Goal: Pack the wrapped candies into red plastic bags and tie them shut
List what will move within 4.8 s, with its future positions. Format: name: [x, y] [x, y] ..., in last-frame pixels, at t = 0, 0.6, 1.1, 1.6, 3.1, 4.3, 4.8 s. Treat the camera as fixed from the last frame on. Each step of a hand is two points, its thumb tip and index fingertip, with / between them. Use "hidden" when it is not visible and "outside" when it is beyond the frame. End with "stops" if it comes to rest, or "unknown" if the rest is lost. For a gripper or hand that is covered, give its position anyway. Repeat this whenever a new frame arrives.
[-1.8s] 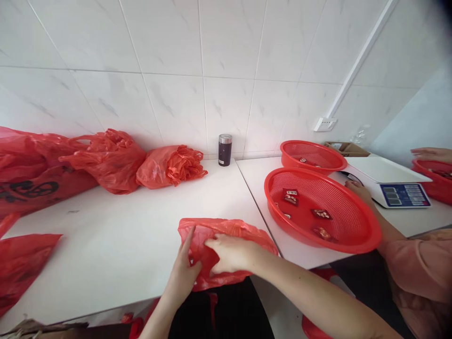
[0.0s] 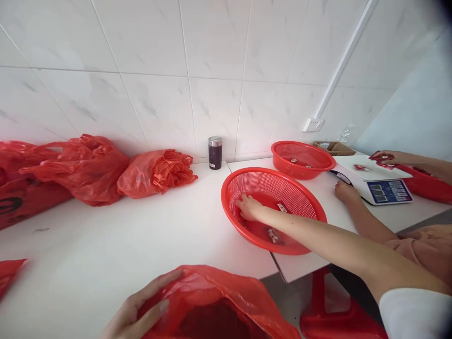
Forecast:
red plastic bag: [215, 306] [225, 296] [217, 290] [209, 286] [198, 273] hidden [199, 271]
red plastic colander basket: [273, 209] [272, 211] [272, 192] [267, 194] stops
handful of red wrapped candies: [241, 202] [245, 226] [241, 187] hidden [205, 263] stops
handful of red wrapped candies: [275, 233] [275, 233] [275, 233] [275, 233] [256, 208] [261, 203] [258, 205]
left hand: [165, 294]/[176, 267] [167, 290]/[171, 261] [166, 281]/[163, 252] [181, 260]/[172, 231] [158, 276]/[145, 251] unknown
right hand: [241, 213]/[237, 205] [254, 241]/[240, 226] [244, 197]/[239, 192] [210, 277]/[198, 265] [263, 221]/[256, 216] [265, 205]/[263, 201] unknown

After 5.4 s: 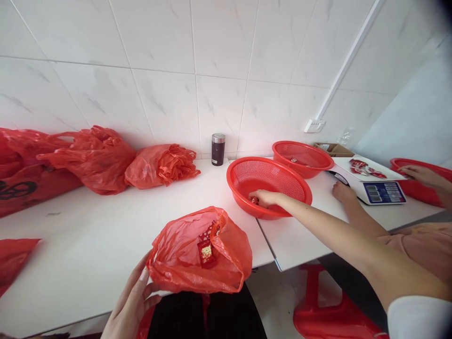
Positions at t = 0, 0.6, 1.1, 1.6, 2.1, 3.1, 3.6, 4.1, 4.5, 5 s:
red plastic bag: [201, 252] [202, 253] [201, 253] [204, 251] [206, 254] [186, 238] [178, 225] [184, 247] [182, 256] [188, 238]
handful of red wrapped candies: [255, 200] [261, 200] [257, 195] [209, 248] [221, 245] hidden hidden hidden hidden hidden
left hand: [147, 267]/[152, 251] [150, 265]/[153, 249] [148, 267]/[154, 251] [163, 255]/[163, 260] [157, 256]/[163, 254] [110, 224]/[104, 242] [99, 196]/[99, 202] [181, 207]/[179, 182] [183, 198]/[181, 213] [182, 224]/[190, 227]
right hand: [258, 209]/[256, 204] [269, 209]/[262, 204] [258, 202]/[254, 197] [223, 254]/[212, 246] [239, 249]/[225, 237] [243, 200]/[241, 203] [258, 169]/[240, 172] [200, 177]/[178, 169] [189, 202]/[190, 198] [196, 197]/[183, 193]

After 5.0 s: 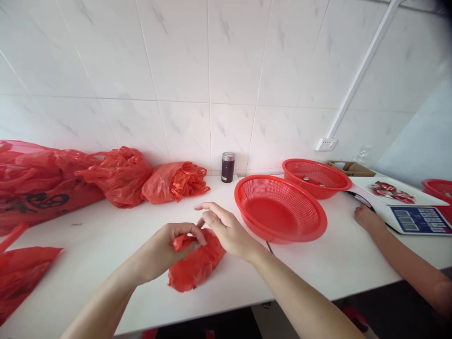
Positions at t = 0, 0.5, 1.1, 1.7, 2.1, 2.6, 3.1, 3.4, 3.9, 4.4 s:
red plastic bag: [196, 262] [202, 269] [195, 269] [202, 259] [203, 253] [202, 252] [207, 255] [199, 251] [191, 252] [169, 243]
left hand: [191, 246]/[198, 250] [191, 237]/[200, 225] [159, 259]/[169, 261] [179, 247]/[184, 243] [180, 240]/[184, 241] [180, 233]/[183, 237] [185, 234]/[188, 247] [166, 241]/[171, 253] [151, 235]/[155, 231] [157, 238]/[154, 237]
right hand: [206, 219]/[194, 214] [204, 226]/[205, 228] [231, 229]/[229, 235] [218, 229]/[216, 231] [217, 225]/[216, 228] [219, 224]/[218, 227] [226, 220]/[225, 222] [228, 220]/[227, 224] [225, 220]/[223, 224] [223, 222]/[225, 223]

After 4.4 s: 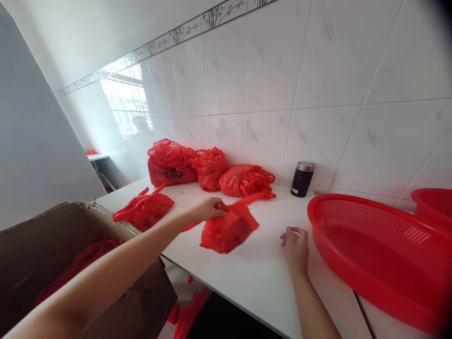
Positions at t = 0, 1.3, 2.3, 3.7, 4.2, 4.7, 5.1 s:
red plastic bag: [229, 227] [165, 209] stops
red bag stuffed with spare bags: [246, 181] [245, 180] [251, 198] [251, 180] [256, 180] [258, 178] [261, 175]
crumpled wad of red plastic bags: hidden hidden hidden hidden hidden [304, 199] [320, 199]
left hand: [225, 213]/[223, 212] [244, 193]/[241, 176] [247, 210]/[244, 190] [237, 192]/[246, 189] [262, 198]/[262, 200] [257, 186]/[257, 187] [254, 208]/[259, 208]
right hand: [287, 228]/[289, 231] [283, 228]/[282, 230] [260, 206]/[276, 187] unknown

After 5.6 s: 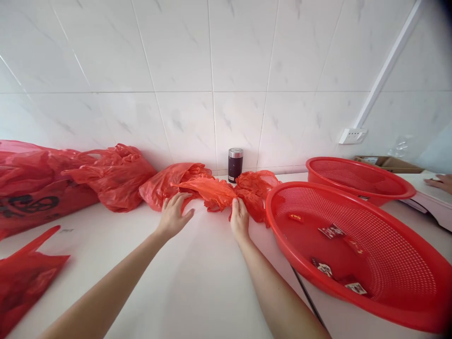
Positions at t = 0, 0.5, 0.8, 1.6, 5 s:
red plastic bag: [210, 192] [180, 198] [181, 213] [148, 267] [163, 280]
left hand: [192, 210]/[193, 196] [169, 187]/[173, 185] [181, 202]/[183, 204] [112, 271]/[114, 267] [110, 309]/[124, 269]
right hand: [237, 200]/[230, 200] [229, 206]/[229, 198] [202, 220]/[206, 213] [201, 226]/[199, 215] [322, 313]/[284, 291]

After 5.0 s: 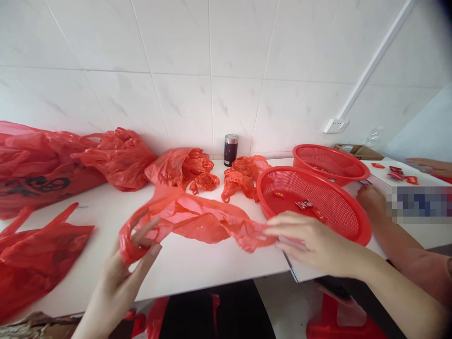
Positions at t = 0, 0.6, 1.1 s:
red plastic bag: [198, 221] [189, 261] [198, 258]
left hand: [158, 245]/[160, 225] [156, 327]/[158, 316] [129, 312]/[129, 313]
right hand: [284, 240]/[264, 231] [203, 260]/[199, 230] [229, 219]/[228, 209]

